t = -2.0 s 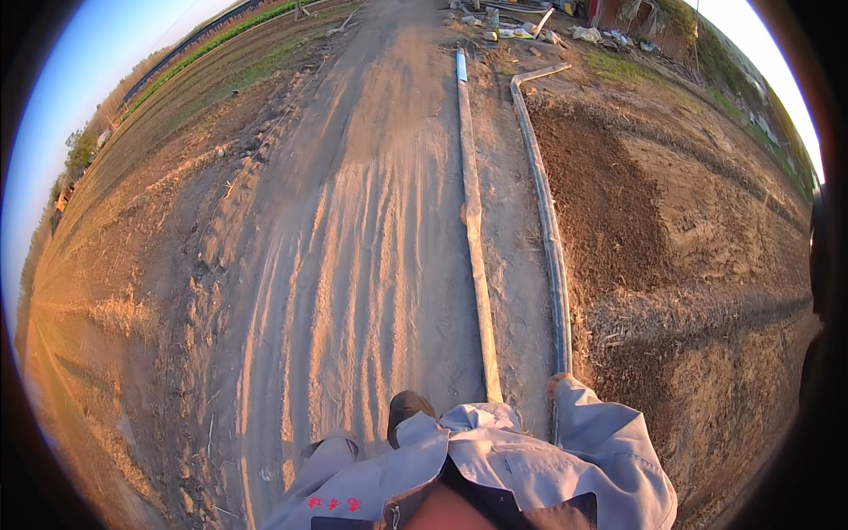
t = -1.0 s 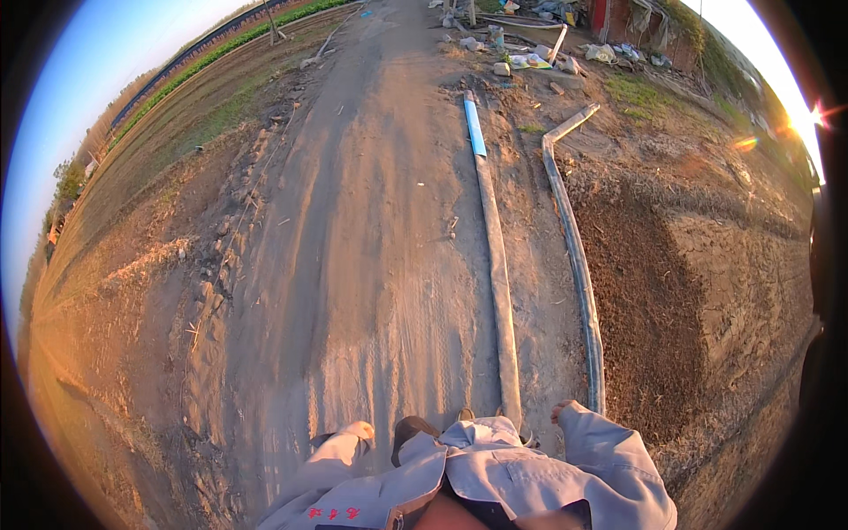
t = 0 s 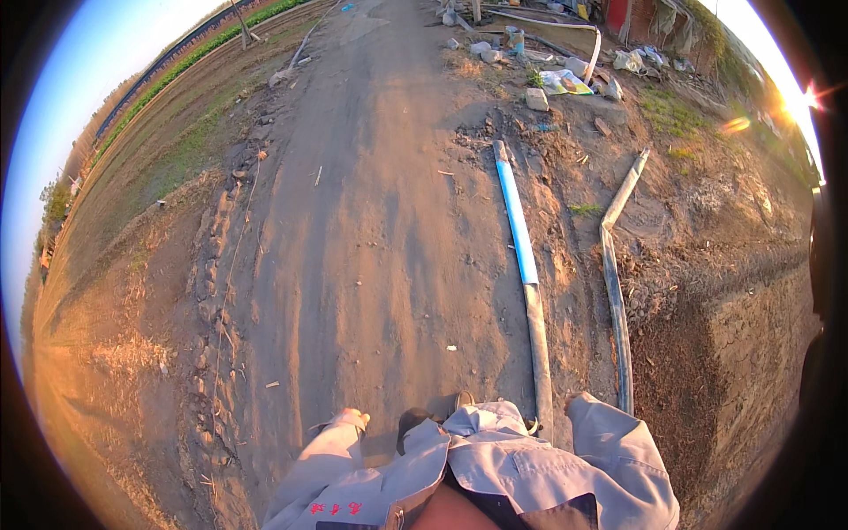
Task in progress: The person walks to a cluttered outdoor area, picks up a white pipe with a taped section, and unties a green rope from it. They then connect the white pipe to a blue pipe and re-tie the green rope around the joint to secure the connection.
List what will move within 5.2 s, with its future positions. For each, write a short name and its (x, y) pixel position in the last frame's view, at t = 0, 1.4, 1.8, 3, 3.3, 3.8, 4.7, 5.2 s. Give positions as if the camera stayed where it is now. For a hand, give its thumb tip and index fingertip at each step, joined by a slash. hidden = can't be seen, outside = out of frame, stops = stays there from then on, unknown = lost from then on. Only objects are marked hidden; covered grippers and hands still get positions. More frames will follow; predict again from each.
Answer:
left hand: (365, 419)/(358, 420) (349, 117)/(349, 120) (349, 42)/(349, 45) (370, 16)/(370, 17) (376, 18)/(376, 20) outside outside outside
right hand: (565, 399)/(563, 400) (449, 55)/(449, 59) (434, 68)/(434, 71) (425, 20)/(426, 22) outside/(431, 1) (412, 6)/(413, 7) outside outside

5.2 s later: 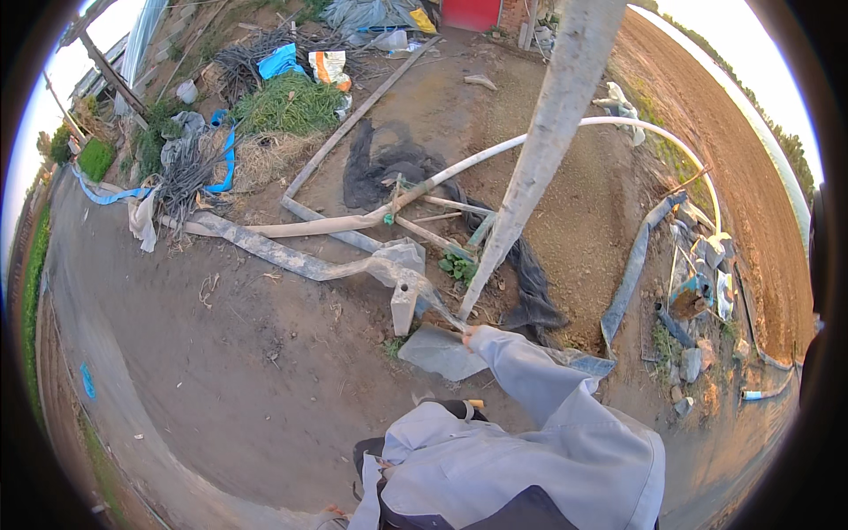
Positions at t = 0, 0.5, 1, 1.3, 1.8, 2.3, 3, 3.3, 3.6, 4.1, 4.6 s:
left hand: (324, 490)/(327, 490) (242, 417)/(246, 418) (208, 324)/(210, 322) (233, 311)/(237, 308) (242, 280)/(245, 280) (252, 275)/(254, 276) (273, 217)/(274, 217) (301, 194)/(302, 194) (335, 172)/(335, 171) (372, 167)/(374, 168) (382, 184)/(384, 185)
right hand: (464, 346)/(465, 346) (406, 353)/(410, 354) (371, 361)/(373, 360) (370, 292)/(369, 293) (372, 335)/(373, 338) (344, 260)/(347, 266) (380, 265)/(382, 269) (381, 272)/(384, 275) (370, 285)/(371, 288) (317, 249)/(315, 254) (311, 261)/(311, 264)

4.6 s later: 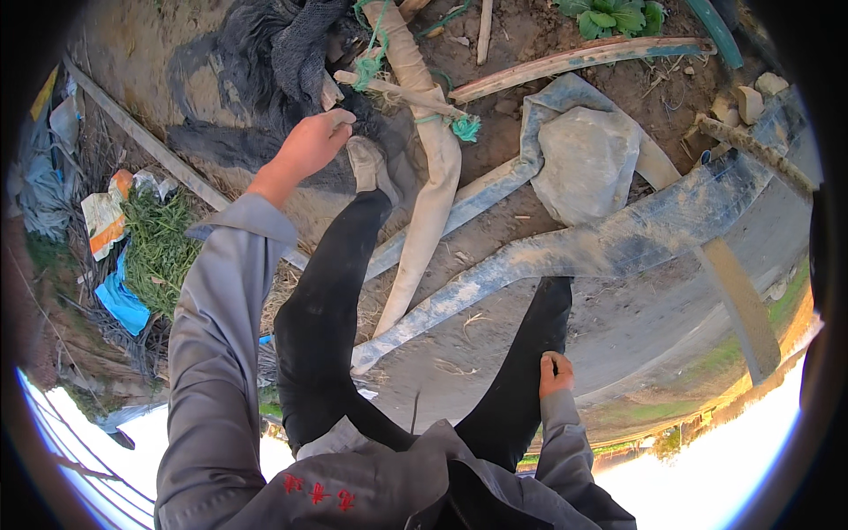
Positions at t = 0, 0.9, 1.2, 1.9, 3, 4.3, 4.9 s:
long green rope: (371, 58) (371, 50) (372, 48) (382, 37) (370, 64) (365, 70) (370, 105)
left hand: (347, 128)/(349, 119) (355, 57)/(357, 64) (358, 69)/(351, 67) (368, 88)/(372, 80) (353, 101)/(355, 101) (364, 111)/(369, 107) (394, 237)/(394, 230)

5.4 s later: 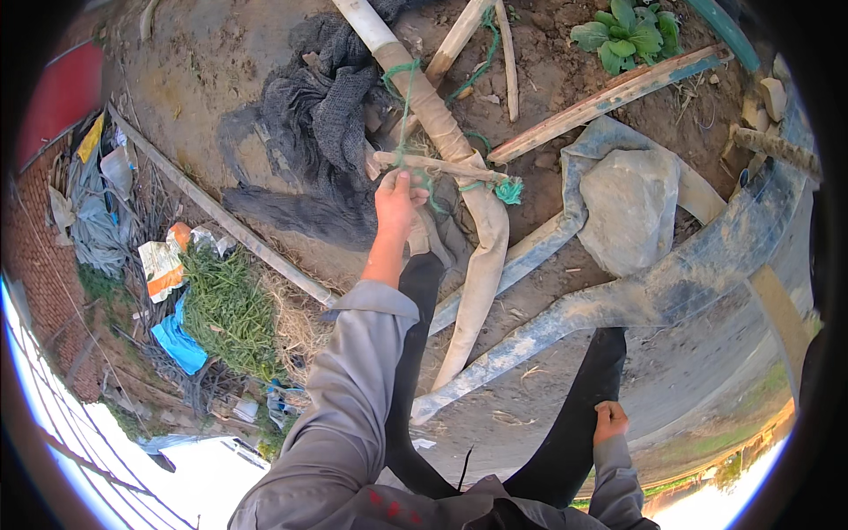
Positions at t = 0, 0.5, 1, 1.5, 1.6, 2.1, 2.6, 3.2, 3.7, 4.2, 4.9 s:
short wooden stick: (441, 166) (441, 166) (441, 166) (441, 166) (441, 166) (446, 169) (441, 181) (486, 205) (504, 213) (515, 212) (491, 215)
long green rope: (404, 132) (414, 127) (407, 123) (411, 118) (411, 118) (400, 126) (396, 137) (434, 169) (407, 192) (371, 140) (371, 140)
left hand: (406, 171)/(413, 168) (409, 168)/(412, 181) (415, 149)/(413, 148) (411, 152)/(396, 152) (412, 149)/(396, 152) (370, 164)/(379, 168) (363, 190)/(366, 198) (469, 236)/(462, 219) (439, 295)/(431, 292) (475, 185)/(486, 168) (415, 149)/(416, 144)
right hand: (605, 405)/(600, 409) (609, 403)/(603, 406) (611, 407)/(606, 411) (612, 405)/(606, 410) (612, 404)/(606, 409) (613, 407)/(607, 411) (612, 406)/(605, 412) (583, 375)/(584, 369) (515, 255)/(519, 244) (535, 244)/(536, 230) (486, 262)/(497, 258)

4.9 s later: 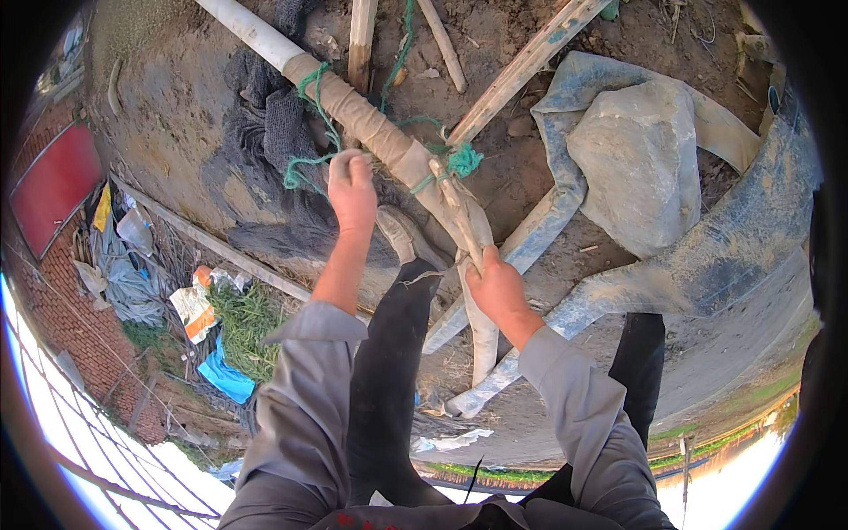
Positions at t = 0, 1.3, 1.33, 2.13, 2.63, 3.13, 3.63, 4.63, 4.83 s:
white pipe with tan wrapped end: (339, 101) (337, 178) (338, 174) (351, 174) (366, 166) (381, 168) (373, 163) (371, 164) (378, 166)
tan flat hose with yellow end: (480, 311) (485, 349) (485, 346) (487, 339) (497, 331) (489, 322) (497, 324) (498, 324) (504, 326)
short wooden stick: (458, 213) (412, 470) (450, 489) (453, 240) (484, 291) (423, 420) (508, 326) (502, 309) (488, 315)
green rope loop with frayed knot: (462, 160) (438, 376) (441, 364) (485, 298) (511, 307) (482, 298) (501, 284) (507, 279) (515, 284)
left hand: (358, 159)/(362, 151) (425, 268)/(463, 261) (425, 265)/(463, 258) (428, 258)/(462, 248) (447, 257)/(484, 249) (451, 246)/(489, 244) (442, 244)/(482, 238) (437, 249)/(477, 238) (439, 260)/(484, 246)
right hand: (470, 267)/(484, 258) (473, 343)/(441, 289) (479, 362)/(455, 311) (496, 192)/(475, 162) (487, 250)/(525, 216) (515, 347)/(494, 323) (520, 295)/(522, 257) (499, 260)/(512, 241) (502, 299)/(497, 255)

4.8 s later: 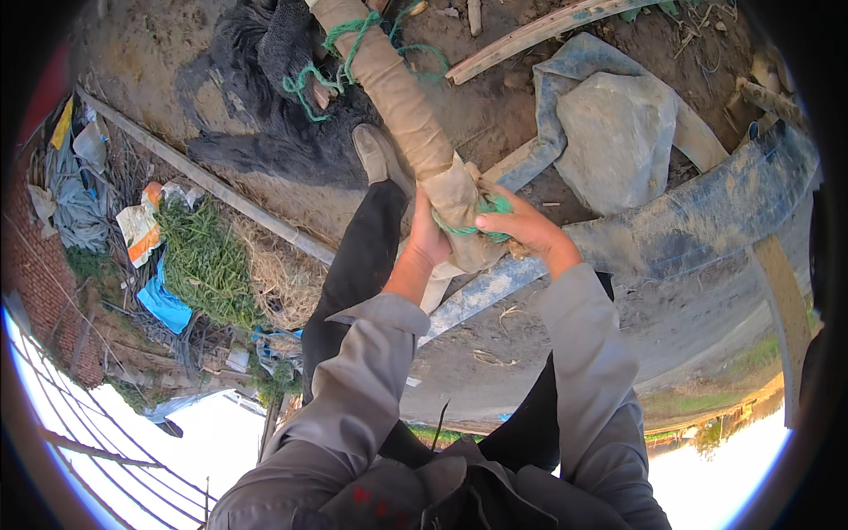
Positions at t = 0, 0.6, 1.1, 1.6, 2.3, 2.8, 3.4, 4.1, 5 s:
white pipe with tan wrapped end: (384, 77) (377, 81) (358, 73) (390, 78) (400, 117) (430, 92) (390, 77) (377, 80) (383, 73)
tan flat hose with yellow end: (469, 254) (462, 254) (451, 261) (475, 267) (501, 322) (522, 303) (488, 185) (484, 163) (475, 159)
short wooden stick: (493, 209) (536, 203) (536, 203) (536, 203) (536, 203) hidden hidden hidden hidden
green rope loop with frayed knot: (490, 212) (491, 206) (491, 206) (491, 206) (491, 206) (491, 206) (491, 206) (486, 111) (471, 115)
left hand: (420, 178)/(462, 174) (407, 171)/(446, 163) (391, 115)/(397, 121) (434, 126)/(425, 133) (409, 103)/(405, 119) (446, 81)/(438, 96) (418, 100)/(413, 110) (431, 144)/(418, 142) (442, 141)/(420, 133)
right hand: (480, 220)/(476, 184) (526, 245)/(533, 220) (453, 274)/(461, 254) (484, 278)/(483, 269) (518, 328)/(515, 321) (540, 307)/(541, 313) (527, 209)/(533, 202) (504, 107)/(481, 66) (496, 114)/(489, 103)

